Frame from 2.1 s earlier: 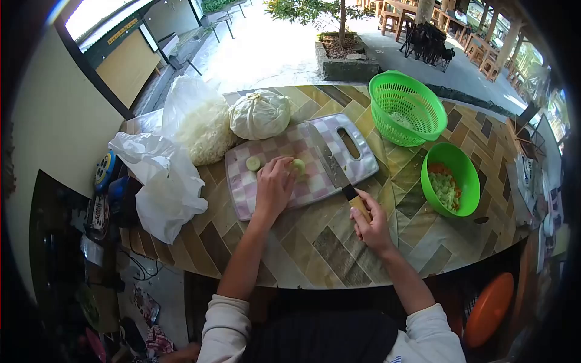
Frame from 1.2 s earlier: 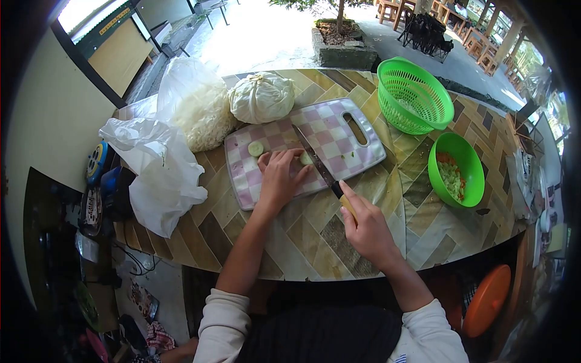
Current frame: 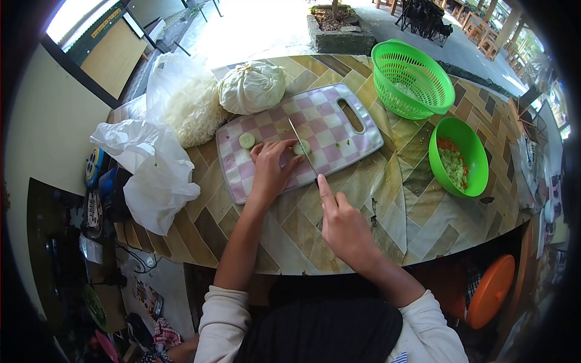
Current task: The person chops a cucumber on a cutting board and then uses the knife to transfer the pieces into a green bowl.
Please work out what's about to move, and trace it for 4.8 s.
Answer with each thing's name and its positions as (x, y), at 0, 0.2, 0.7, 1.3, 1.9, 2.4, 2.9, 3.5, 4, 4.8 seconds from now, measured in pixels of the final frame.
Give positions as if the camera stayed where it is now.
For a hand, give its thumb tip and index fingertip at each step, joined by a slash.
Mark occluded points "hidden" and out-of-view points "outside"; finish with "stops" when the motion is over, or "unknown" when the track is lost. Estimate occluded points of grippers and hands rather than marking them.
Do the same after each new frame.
kitchen knife with wooden handle: (312, 167) (312, 167) (313, 169) (333, 152) (353, 143) (324, 149) (321, 149) (317, 151) (323, 149) (316, 150)
peeled cucumber piece: (301, 148) (301, 148) (302, 149) (279, 143) (307, 138) stops
left hand: (301, 158)/(294, 143) (301, 158)/(294, 142) (300, 158)/(293, 141) (289, 151)/(279, 133) (304, 146)/(300, 136) (304, 144)/(295, 137) (304, 145)/(296, 136) (302, 147)/(296, 137) (301, 149)/(292, 140) (299, 150)/(292, 141)
right hand: (327, 216)/(323, 176) (323, 208)/(322, 175) (327, 213)/(323, 175) (352, 174)/(343, 163) (373, 173)/(366, 152) (345, 180)/(336, 153) (341, 184)/(332, 157) (337, 191)/(328, 162) (344, 179)/(335, 151) (336, 185)/(327, 156)

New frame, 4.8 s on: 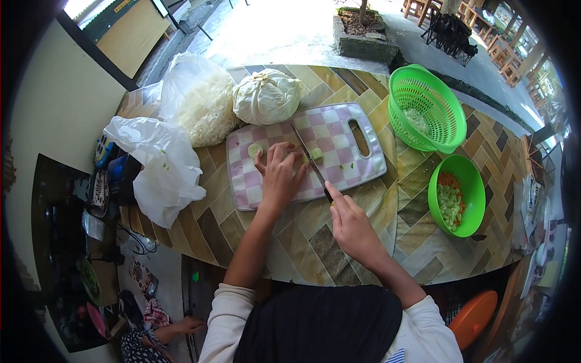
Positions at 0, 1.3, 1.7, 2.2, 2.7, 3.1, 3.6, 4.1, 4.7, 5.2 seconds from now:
kitchen knife with wooden handle: (319, 174) (323, 174) (319, 175) (321, 175) (318, 175) (316, 174) (315, 174) (323, 182) (341, 173) (330, 180)
left hand: (304, 167)/(299, 157) (303, 166)/(298, 157) (305, 166)/(298, 159) (304, 167)/(298, 159) (304, 167)/(298, 159) (303, 167)/(299, 158) (302, 167)/(299, 159) (302, 167)/(299, 159) (313, 165)/(308, 148) (304, 168)/(313, 157)
right hand: (332, 209)/(329, 182) (337, 207)/(334, 179) (333, 208)/(329, 180) (333, 206)/(330, 179) (331, 208)/(329, 179) (329, 210)/(325, 181) (327, 210)/(324, 181) (340, 214)/(335, 186) (355, 204)/(354, 176) (354, 217)/(342, 192)

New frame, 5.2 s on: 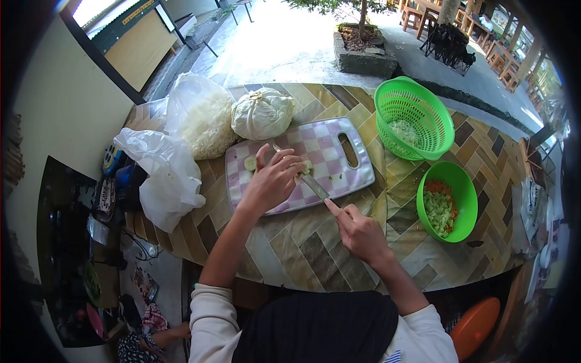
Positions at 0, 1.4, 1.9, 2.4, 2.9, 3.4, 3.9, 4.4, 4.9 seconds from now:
kitchen knife with wooden handle: (317, 189) (332, 181) (327, 179) (321, 180) (320, 180) (327, 186) (330, 182) stops
left hand: (293, 179)/(302, 168) (314, 170)/(309, 162) (312, 170)/(306, 162) (311, 170)/(307, 163) (309, 171)/(307, 164) (309, 171)/(305, 162) (315, 171)/(311, 160) (314, 171)/(309, 161) (310, 173)/(304, 162)
right hand: (340, 224)/(327, 200) (343, 211)/(342, 185) (337, 209)/(336, 183) (333, 212)/(330, 186) (330, 214)/(328, 187) (340, 219)/(337, 193) (342, 214)/(341, 187) stops

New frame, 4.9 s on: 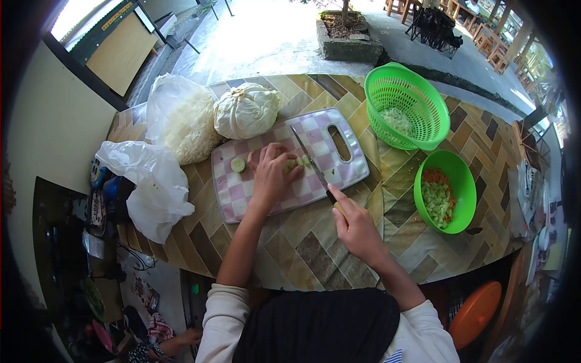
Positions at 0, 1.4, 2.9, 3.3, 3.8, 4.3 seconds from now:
kitchen knife with wooden handle: (320, 177) (310, 180) (309, 177) (309, 176) (324, 175) (329, 175)
left hand: (301, 170)/(293, 158) (300, 169)/(294, 161) (298, 170)/(294, 163) (298, 170)/(295, 163) (303, 171)/(291, 160) (295, 149)/(300, 145)
right hand: (334, 211)/(330, 184) (325, 213)/(320, 185) (321, 211)/(317, 183) (321, 209)/(317, 182) (341, 211)/(338, 183) (350, 207)/(343, 177)

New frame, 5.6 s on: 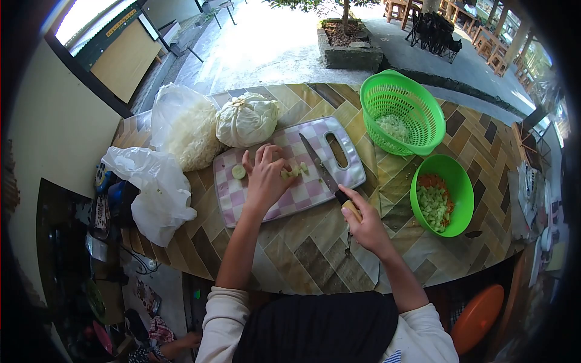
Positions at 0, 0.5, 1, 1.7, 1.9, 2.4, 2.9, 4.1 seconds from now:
kitchen knife with wooden handle: (329, 181) (319, 190) (327, 187) (333, 187) (329, 186) (324, 184) (319, 186) (317, 188)
peeled cucumber piece: (292, 171) (293, 169) (301, 168) (304, 163) (303, 163) (300, 165) (296, 167) (296, 168)
left hand: (292, 182)/(288, 172) (298, 178)/(290, 175) (304, 173)/(299, 165) (304, 170)/(302, 165) (302, 169)/(299, 164) stops
right hand: (344, 210)/(341, 186) (334, 220)/(330, 195) (342, 221)/(339, 195) (346, 220)/(344, 194) (343, 220)/(341, 194) (337, 219)/(335, 191) (332, 220)/(328, 192) (331, 221)/(328, 194)

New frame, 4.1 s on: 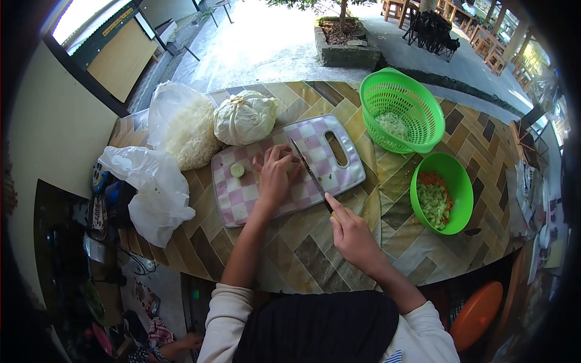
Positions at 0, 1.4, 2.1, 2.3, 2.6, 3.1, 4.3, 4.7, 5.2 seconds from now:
kitchen knife with wooden handle: (318, 186) (316, 187) (321, 186) (320, 189) (321, 193) (318, 192) (317, 200) (317, 196) (309, 196)
left hand: (298, 167)/(296, 162) (296, 170)/(298, 162) (298, 166)/(297, 158) (291, 162)/(289, 154) (300, 163)/(295, 158) (281, 168)/(278, 164) (289, 177)/(282, 168) stops
right hand: (332, 220)/(329, 192) (327, 222)/(324, 193) (338, 221)/(335, 193) (337, 222)/(335, 195) (337, 224)/(332, 201) (335, 223)/(332, 197) (336, 229)/(332, 205) (334, 226)/(331, 201) (325, 226)/(321, 199)

